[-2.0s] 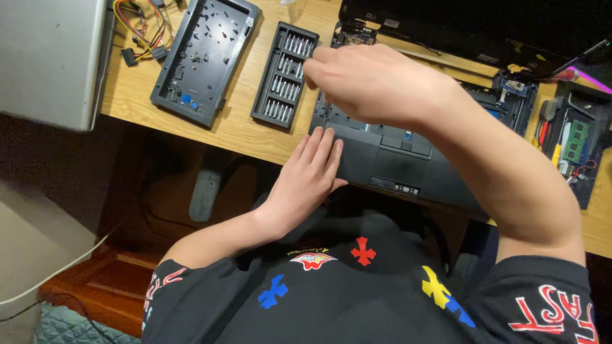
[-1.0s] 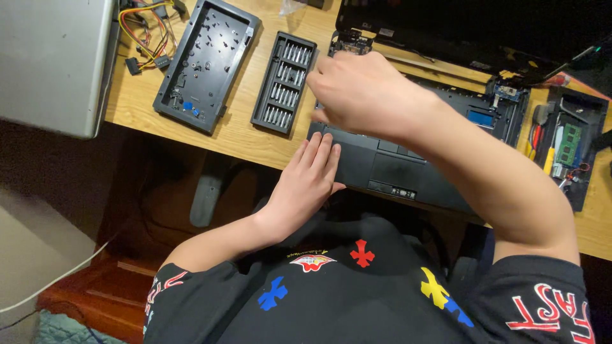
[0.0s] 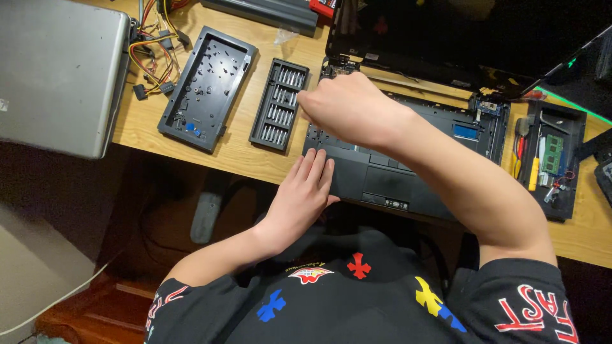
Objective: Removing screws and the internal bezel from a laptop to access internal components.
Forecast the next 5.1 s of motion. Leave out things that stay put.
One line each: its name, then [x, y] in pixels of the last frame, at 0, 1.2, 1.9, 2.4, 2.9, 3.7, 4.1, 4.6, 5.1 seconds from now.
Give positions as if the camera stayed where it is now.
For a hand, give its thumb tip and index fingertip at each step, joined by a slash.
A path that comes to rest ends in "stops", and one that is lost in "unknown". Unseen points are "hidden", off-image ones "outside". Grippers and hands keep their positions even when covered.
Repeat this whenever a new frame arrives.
silver precision screwdriver: hidden hidden [327, 119] [400, 162] [396, 133] [406, 142] [423, 166] [389, 163] [408, 154]
left hand: [335, 200]/[327, 159] [334, 199]/[326, 158] [330, 192]/[324, 154] [308, 145]/[311, 138] [316, 127]/[307, 122] [318, 128]/[311, 124] [377, 160]/[380, 152] [348, 152]/[345, 149] [202, 67]/[192, 64]
right hand: [310, 123]/[324, 112] [317, 121]/[322, 112] [340, 114]/[341, 106] [423, 162]/[418, 153] [419, 132]/[414, 124] [435, 142]/[430, 136] [439, 166]/[437, 159] [418, 172]/[414, 163] [429, 161]/[426, 157]

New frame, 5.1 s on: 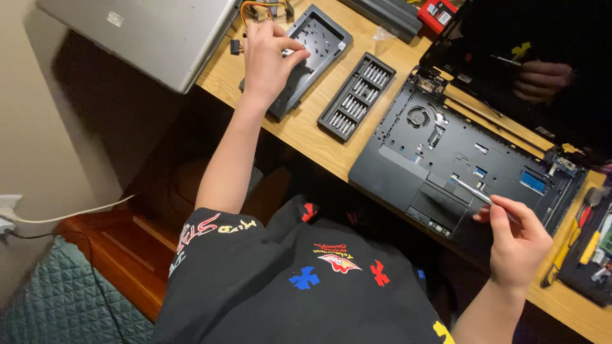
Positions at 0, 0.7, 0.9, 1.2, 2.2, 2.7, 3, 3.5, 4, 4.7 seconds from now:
silver precision screwdriver: [475, 193] [599, 275] [595, 248] [543, 228] [565, 237] [569, 233] [568, 235] [570, 233] [578, 242] outside
black laptop palmrest bezel: [457, 174] [457, 174] [457, 174] [452, 176] [460, 175] [470, 176] [451, 176] [456, 175] [473, 175] [514, 143]
small blue circuit board with ribbon cable: [566, 167] [566, 167] [566, 167] [566, 167] [566, 167] [566, 167] [566, 167] [566, 167] outside hidden
small brownish circuit board: [428, 85] [428, 85] [428, 85] [428, 85] [428, 85] [428, 85] [428, 85] [428, 85] [437, 70] hidden
left hand: [307, 53]/[300, 47] [425, 145]/[438, 124] [442, 129]/[455, 114] [470, 126]/[468, 120] [489, 117]/[485, 114] [473, 124]/[496, 104] [409, 172]/[422, 139] [417, 211]/[446, 175] [398, 157]/[400, 111] [426, 105]/[433, 60]
right hand: [496, 207]/[494, 202] outside/[591, 262] [588, 249]/[573, 246] [539, 226]/[542, 223] [558, 227]/[579, 222] [556, 223]/[580, 223] [558, 224]/[579, 223] [560, 223]/[583, 221] [569, 225]/[594, 225] outside

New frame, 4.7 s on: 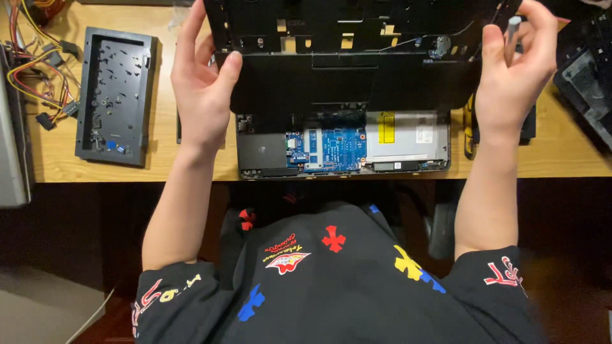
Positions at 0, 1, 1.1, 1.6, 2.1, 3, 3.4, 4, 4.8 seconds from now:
silver precision screwdriver: [512, 38] [520, 117] [510, 109] [471, 86] [470, 83] [473, 84] [467, 83] [458, 89] [451, 94]
black laptop palmrest bezel: [349, 40] [356, 101] [357, 95] [344, 99] [350, 105] [339, 116] [344, 122] [345, 123] [345, 128]
small blue circuit board with ribbon cable: hidden hidden hidden [476, 14] [475, 18] [446, 31] stops
small brownish circuit board: hidden hidden hidden [251, 7] [257, 19] [253, 30] [258, 47] [265, 42] [291, 99]
left hand: [240, 59]/[203, 9] [239, 109]/[235, 82] [238, 97]/[230, 67] [238, 78]/[228, 42] [248, 83]/[234, 47] [263, 59]/[262, 37] [258, 62]/[259, 49] [258, 58]/[260, 53] [294, 83]/[301, 53]
right hand: [487, 36]/[511, 12] [492, 114]/[509, 95] [484, 108]/[495, 92] [456, 87]/[478, 109] [458, 89]/[461, 101] [451, 87]/[451, 88] [450, 88]/[447, 92] [443, 93]/[447, 86] [439, 97]/[455, 77]

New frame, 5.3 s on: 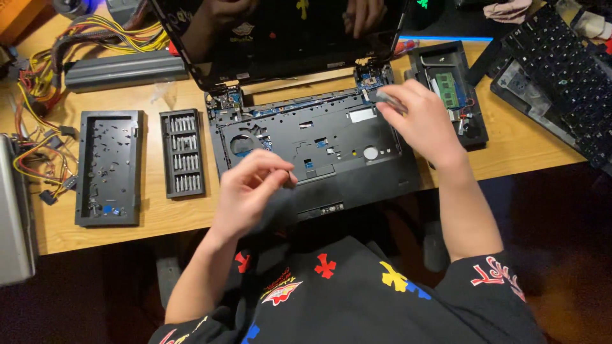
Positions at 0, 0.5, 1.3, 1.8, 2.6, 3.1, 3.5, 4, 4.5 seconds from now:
silver precision screwdriver: [389, 99] [378, 78] [378, 64] [323, 158] [416, 151] [541, 171] outside outside [379, 138]
black laptop palmrest bezel: [311, 155] [311, 155] [311, 155] [311, 155] [310, 158] [380, 167] [576, 106] [573, 101] [523, 91]
small blue circuit board with ribbon cable: [371, 82] [368, 85] [354, 81] [289, 173] [244, 168] [265, 199] [285, 192] [304, 187] [312, 183]
small brownish circuit board: [287, 179] [310, 200] [307, 195] [293, 160] [229, 170] [238, 197] [259, 185] hidden hidden
left hand: [282, 174]/[289, 170] [311, 194]/[317, 190] [303, 185]/[308, 181] [298, 176]/[299, 150] [237, 177]/[233, 169] [250, 195]/[248, 193] [266, 191]/[269, 184] [287, 190]/[287, 181] [301, 186]/[306, 176]
right hand: [381, 107]/[383, 91] [372, 92]/[371, 79] [362, 83]/[365, 80] [318, 162]/[319, 158] [398, 157]/[409, 142] [502, 166]/[498, 149] outside outside [382, 143]/[379, 126]

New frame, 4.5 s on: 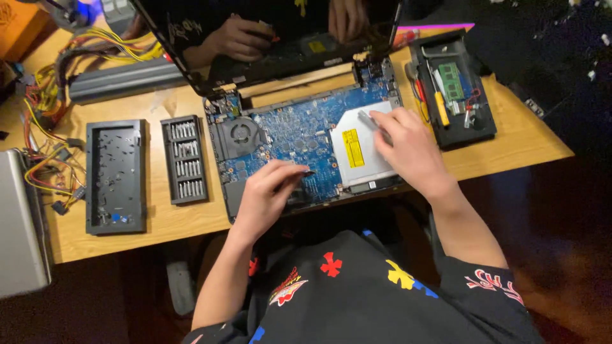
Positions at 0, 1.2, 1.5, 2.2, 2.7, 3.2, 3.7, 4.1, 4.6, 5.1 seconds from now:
silver precision screwdriver: [374, 125] [367, 140] stops
small blue circuit board with ribbon cable: [304, 174] [286, 166] [280, 167] [257, 166] [274, 164] [264, 169] [301, 177] [333, 176] [338, 187] [320, 169]
small brownish circuit board: hidden hidden hidden hidden [262, 166] [283, 168] [304, 169] [322, 171] [312, 174] [302, 176]
left hand: [300, 179]/[304, 169] [291, 176]/[289, 151] [281, 175]/[279, 154] [266, 166]/[263, 139] [275, 170]/[271, 146] [252, 159]/[260, 162] [298, 181]/[300, 167] [326, 175]/[337, 161] [325, 186]/[337, 166] [315, 175]/[323, 164]
right hand: [381, 132]/[377, 114] outside outside outside outside outside outside [342, 201]/[329, 167] [353, 196]/[342, 182] [343, 263]/[329, 249]

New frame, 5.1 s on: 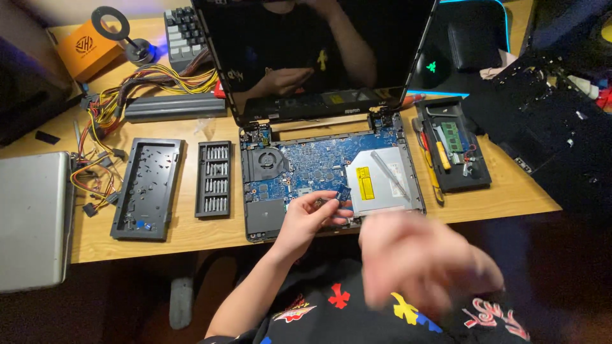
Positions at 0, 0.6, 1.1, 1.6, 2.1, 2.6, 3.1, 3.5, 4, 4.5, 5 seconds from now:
small blue circuit board with ribbon cable: [339, 198] [351, 198] [343, 197] [333, 207] [334, 206] [330, 207] [321, 215] [323, 209] [319, 211] [325, 196] [324, 199]
left hand: [334, 202]/[342, 194] [339, 206]/[347, 198] [336, 205]/[346, 192] [334, 205]/[337, 202] [331, 202]/[335, 205] [330, 202]/[333, 202] [324, 196]/[326, 204] [321, 193]/[342, 195] [319, 194]/[330, 194] [329, 202]/[335, 185] [335, 209]/[339, 187]
right hand: [372, 254]/[362, 241] outside [370, 221]/[363, 210] [456, 46]/[460, 33] [424, 69]/[433, 52] [432, 69]/[436, 48] [430, 70]/[435, 49] [427, 71]/[432, 51] [427, 69]/[432, 54] [427, 67]/[429, 48] [427, 66]/[426, 54]

